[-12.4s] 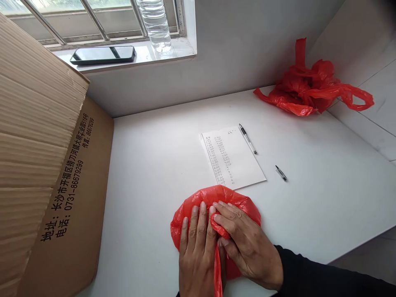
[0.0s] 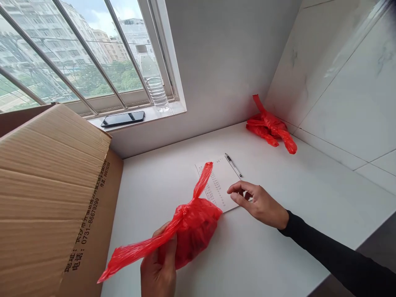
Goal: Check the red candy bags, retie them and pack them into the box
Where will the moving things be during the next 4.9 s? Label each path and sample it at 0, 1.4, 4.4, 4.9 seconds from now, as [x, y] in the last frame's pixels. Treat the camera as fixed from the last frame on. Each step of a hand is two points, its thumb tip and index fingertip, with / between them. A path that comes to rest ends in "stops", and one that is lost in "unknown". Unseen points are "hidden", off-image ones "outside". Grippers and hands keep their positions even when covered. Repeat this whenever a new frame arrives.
red plastic candy bag: [191, 231] [186, 229] [175, 276] [186, 270]
left hand: [176, 229]/[175, 219] [147, 235]/[146, 233] unknown
right hand: [233, 194]/[230, 195] [219, 197]/[223, 203] [204, 240]/[208, 246] [212, 202]/[214, 206]

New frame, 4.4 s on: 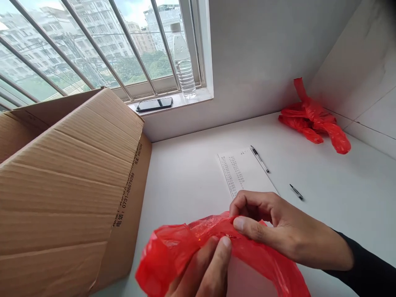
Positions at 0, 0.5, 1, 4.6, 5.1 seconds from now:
red plastic candy bag: [220, 252] [223, 249] [203, 257] [254, 266] [254, 263]
right hand: [233, 224]/[235, 231] [242, 189]/[242, 194] unknown

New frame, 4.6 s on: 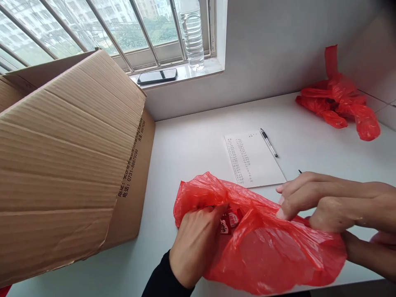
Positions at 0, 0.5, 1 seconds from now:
left hand: [216, 220]/[222, 228] [227, 234]/[233, 244] [205, 225]/[213, 228]

